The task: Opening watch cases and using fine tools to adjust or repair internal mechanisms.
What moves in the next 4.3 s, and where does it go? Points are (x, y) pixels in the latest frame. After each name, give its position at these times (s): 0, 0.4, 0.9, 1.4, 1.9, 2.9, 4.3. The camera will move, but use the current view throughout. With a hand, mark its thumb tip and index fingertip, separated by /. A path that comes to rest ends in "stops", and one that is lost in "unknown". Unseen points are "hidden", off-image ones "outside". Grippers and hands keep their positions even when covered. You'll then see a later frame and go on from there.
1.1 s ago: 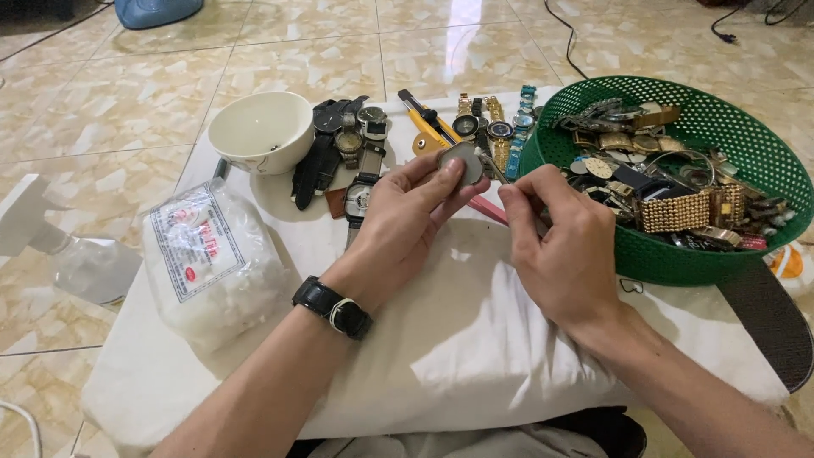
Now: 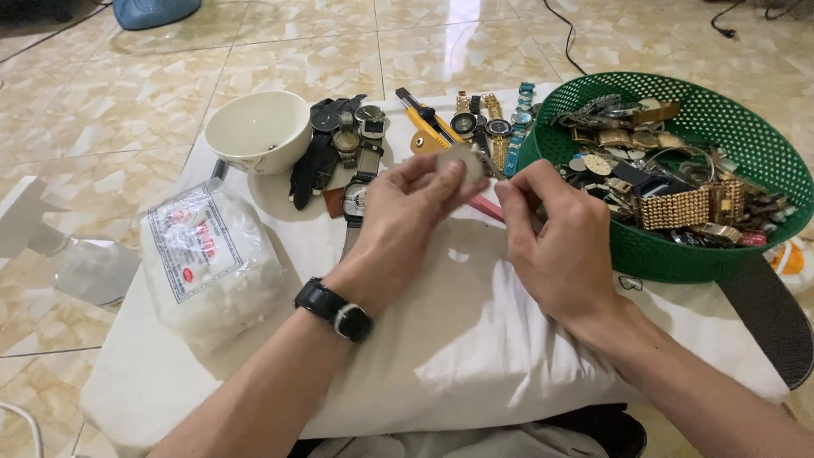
metal watch case back: (460, 165) (460, 169) (405, 121) (409, 126) (424, 136) (450, 166) (460, 188)
metal tweezers: (516, 195) (515, 195) (510, 206) (497, 211) (493, 223) (513, 221) (475, 231)
left hand: (454, 170)/(460, 162) (453, 173)/(459, 163) (402, 129)/(409, 94) (405, 133)/(416, 122) (422, 145)/(426, 137) (447, 170)/(445, 160) (380, 205)/(346, 189)
right hand: (504, 189)/(509, 204) (504, 189)/(509, 204) (500, 205)/(504, 214) (492, 213)/(497, 223) (497, 230)/(510, 235) (505, 222)/(518, 229) (476, 198)/(472, 183)

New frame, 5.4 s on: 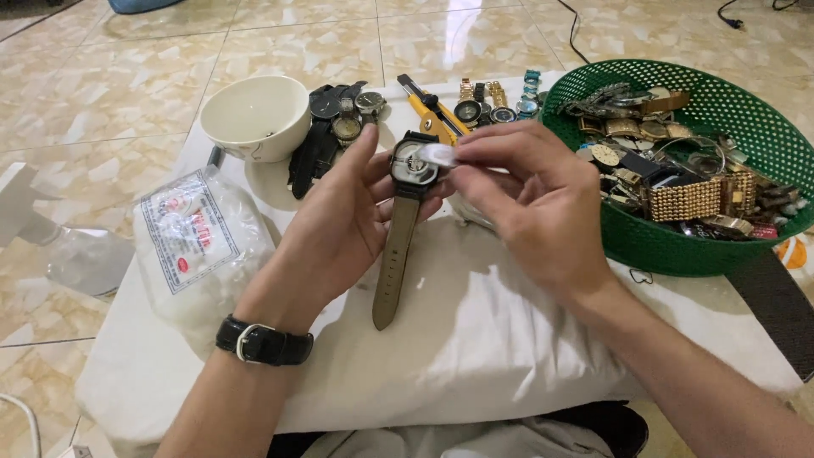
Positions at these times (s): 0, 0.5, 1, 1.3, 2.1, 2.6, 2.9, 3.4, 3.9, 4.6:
metal watch case back: (439, 154) (417, 165) (415, 162) (415, 163) (420, 165) (429, 162) (430, 158) (425, 166) (416, 148) (409, 131)
black wristwatch with tan-lined leather strap: (415, 165) (414, 171) (414, 170) (413, 169) (417, 169) (428, 157) (427, 154) (423, 161) (412, 145) (409, 125)
left hand: (365, 130)/(424, 158) (395, 150)/(426, 168) (411, 174)/(431, 157) (412, 177)/(430, 155) (420, 184)/(427, 155) (419, 185)/(421, 143) (420, 176)/(423, 148) (420, 182)/(420, 148) (402, 159)/(403, 135) (408, 159)/(414, 141)
right hand: (460, 181)/(456, 158) (434, 193)/(426, 166) (442, 191)/(429, 162) (439, 192)/(426, 167) (433, 190)/(428, 164) (436, 175)/(431, 137) (443, 165)/(433, 142) (434, 170)/(427, 158) (448, 117)/(447, 77) (429, 148)/(414, 123)

